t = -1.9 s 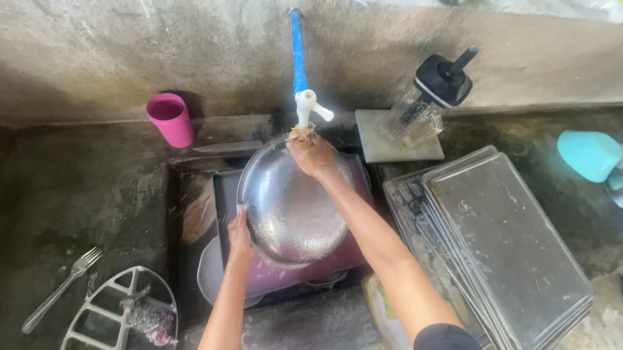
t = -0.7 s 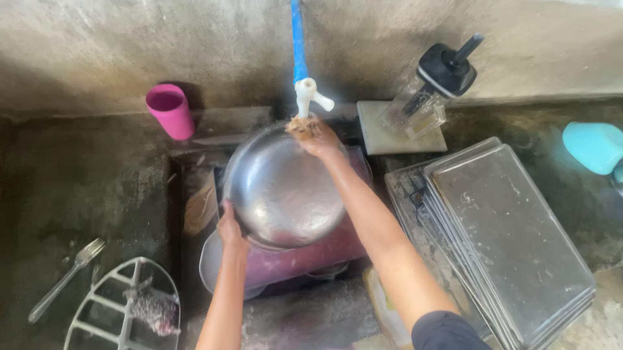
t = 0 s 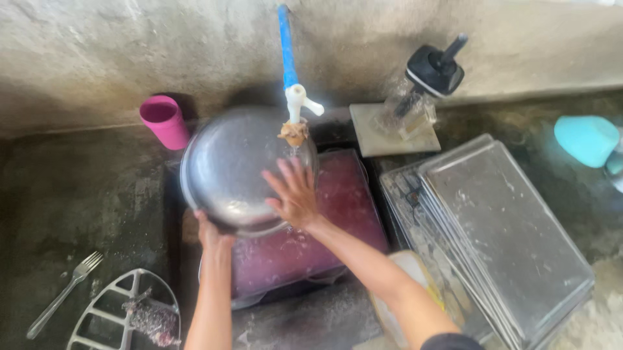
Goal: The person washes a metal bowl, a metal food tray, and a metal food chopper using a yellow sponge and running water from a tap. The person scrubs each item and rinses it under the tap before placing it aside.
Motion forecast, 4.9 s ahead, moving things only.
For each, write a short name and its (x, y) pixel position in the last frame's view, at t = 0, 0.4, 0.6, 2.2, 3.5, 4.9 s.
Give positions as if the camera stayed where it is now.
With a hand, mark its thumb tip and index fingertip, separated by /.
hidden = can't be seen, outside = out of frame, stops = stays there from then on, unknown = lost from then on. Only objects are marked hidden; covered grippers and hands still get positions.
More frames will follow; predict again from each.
large steel bowl: (249, 170) (250, 169) (249, 169) (232, 138) (286, 217) (290, 207)
left hand: (194, 215)/(213, 201) (196, 208)/(214, 197) (192, 207)/(213, 199) (229, 200)/(208, 184) (224, 237)/(227, 235) (238, 227)/(237, 214)
right hand: (269, 198)/(270, 172) (252, 195)/(249, 174) (315, 146)/(326, 136) (274, 202)/(267, 197) (297, 159)/(289, 150) (347, 190)/(355, 162)

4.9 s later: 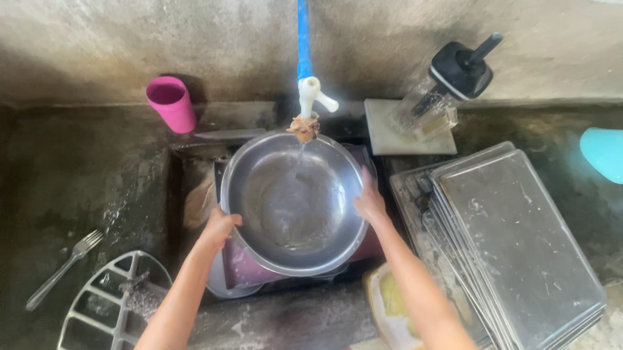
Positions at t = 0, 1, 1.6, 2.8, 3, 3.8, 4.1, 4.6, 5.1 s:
large steel bowl: (295, 204) (284, 206) (289, 179) (258, 148) (258, 150) (268, 161) (274, 166) (260, 169) (283, 207)
white tap handle: (323, 99) (323, 99) (323, 99) (311, 100) (303, 95) (322, 103) stops
left hand: (241, 220)/(241, 206) (239, 236)/(236, 227) (245, 216)/(239, 204) (223, 201)/(217, 192) (224, 205)/(217, 194) (235, 212)/(231, 207) (240, 214)/(235, 206) (228, 218)/(211, 195) (226, 229)/(227, 222)
right hand: (355, 192)/(366, 164) (287, 226)/(282, 200) (355, 155)/(352, 122) (282, 102)/(300, 105) (287, 100)/(292, 93) (286, 132)/(297, 123) (287, 130)/(295, 122) (276, 215)/(280, 186) (264, 187)/(263, 161)

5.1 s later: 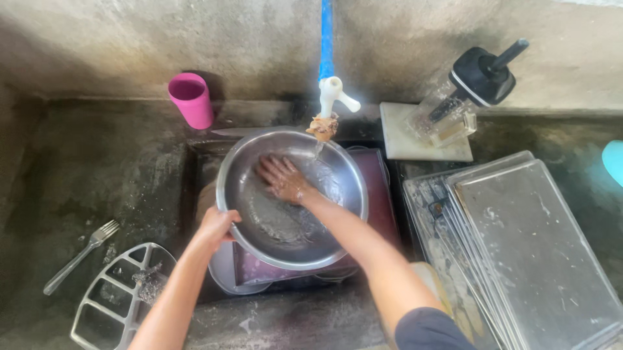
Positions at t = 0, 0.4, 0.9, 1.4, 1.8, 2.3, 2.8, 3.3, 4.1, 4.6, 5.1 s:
large steel bowl: (292, 199) (328, 184) (372, 169) (303, 180) (302, 180) (252, 152) (353, 179) (265, 179) (304, 221) (341, 184) (235, 146)
left hand: (236, 219)/(236, 213) (270, 211)/(282, 216) (309, 192)/(323, 196) (241, 187)/(248, 185) (244, 185)/(253, 190) (192, 169)/(207, 170) (277, 174)/(289, 180) (186, 171)/(198, 174) (245, 231)/(246, 204) (270, 191)/(282, 194) (178, 124)/(167, 105)
right hand: (273, 179)/(272, 154) (366, 141)/(369, 131) (445, 163)/(446, 166) (283, 179)/(280, 160) (287, 132)/(293, 134) (326, 151)/(330, 147) (412, 145)/(408, 138) (336, 142)/(329, 148) (303, 164)/(304, 138) (380, 134)/(383, 117) (306, 167)/(315, 156)

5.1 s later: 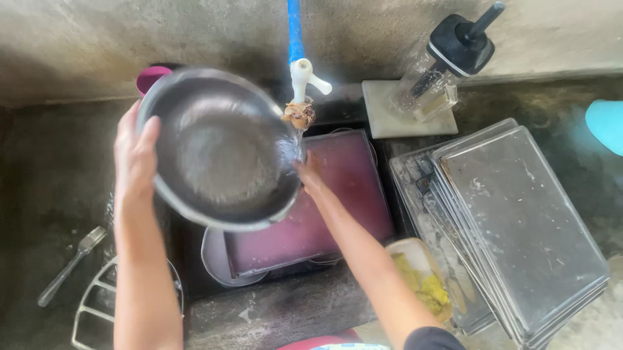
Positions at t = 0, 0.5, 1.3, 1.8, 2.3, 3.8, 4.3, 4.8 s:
large steel bowl: (220, 148) (356, 150) (312, 164) (291, 218) (327, 223) outside outside outside
white tap handle: (315, 81) (315, 81) (296, 76) (298, 91) stops
left hand: (156, 130)/(144, 111) (288, 160)/(278, 153) (259, 199)/(247, 186) (195, 195)/(198, 185) (248, 241)/(240, 227) (607, 198)/(591, 195) (580, 174)/(582, 172) (586, 166)/(590, 166)
right hand: (296, 163)/(305, 151) (426, 146)/(438, 119) (288, 126)/(289, 90) (336, 227)/(339, 225) (395, 252)/(388, 246) outside outside outside

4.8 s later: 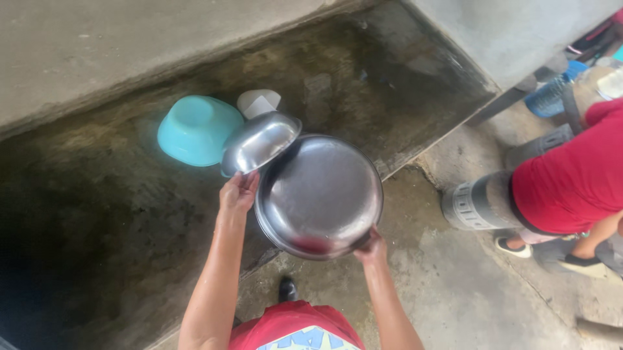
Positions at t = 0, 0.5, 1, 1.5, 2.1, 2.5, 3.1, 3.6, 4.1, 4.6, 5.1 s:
large steel bowl: (319, 196) (299, 173) stops
left hand: (236, 172)/(243, 171) (249, 178)/(254, 175) (256, 189)/(263, 186) (208, 252)/(210, 242) outside outside unknown
right hand: (371, 223)/(362, 214) (309, 175)/(314, 158) (264, 139)/(263, 138) (194, 269)/(200, 275) outside outside unknown

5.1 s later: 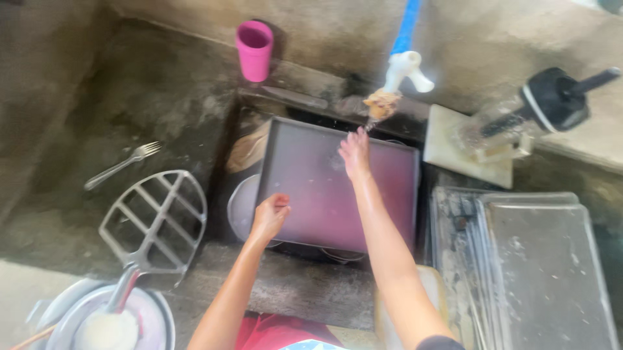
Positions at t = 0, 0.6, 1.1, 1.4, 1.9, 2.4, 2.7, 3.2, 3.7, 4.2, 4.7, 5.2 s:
steel wool scrubber: (340, 147) (373, 90) stops
metal fork: (124, 164) (126, 178) (172, 140) (282, 217) (421, 283) (427, 289) (427, 297) (434, 297) (462, 301) (436, 261) (363, 302) (375, 293)
metal fork: hidden hidden hidden hidden hidden hidden hidden hidden hidden (428, 218) (345, 277) (430, 304)
yellow sponge: (407, 304) (407, 304) (407, 304) (407, 304) (444, 295) (437, 303) (423, 293) (433, 299) (454, 313) (434, 328) (442, 323) (429, 310)
left hand: (287, 209)/(285, 199) (154, 188)/(138, 168) (177, 154)/(173, 154) (285, 211)/(291, 209) (413, 285)/(412, 285) (417, 292)/(418, 292) (413, 305)/(412, 304) (419, 306)/(416, 304) (434, 294)/(432, 292) (434, 239)/(427, 236) (371, 285)/(370, 276) (421, 307)/(417, 316)
right hand: (347, 140)/(354, 132) (209, 222)/(203, 213) (243, 229)/(246, 210) (373, 268)/(389, 249) (436, 301)/(444, 285) (436, 303)/(435, 290) (425, 288)/(430, 281) (440, 289)/(438, 282) (453, 300)/(448, 292) (430, 318)/(427, 311) (456, 315)/(444, 297) (433, 299)/(430, 292)

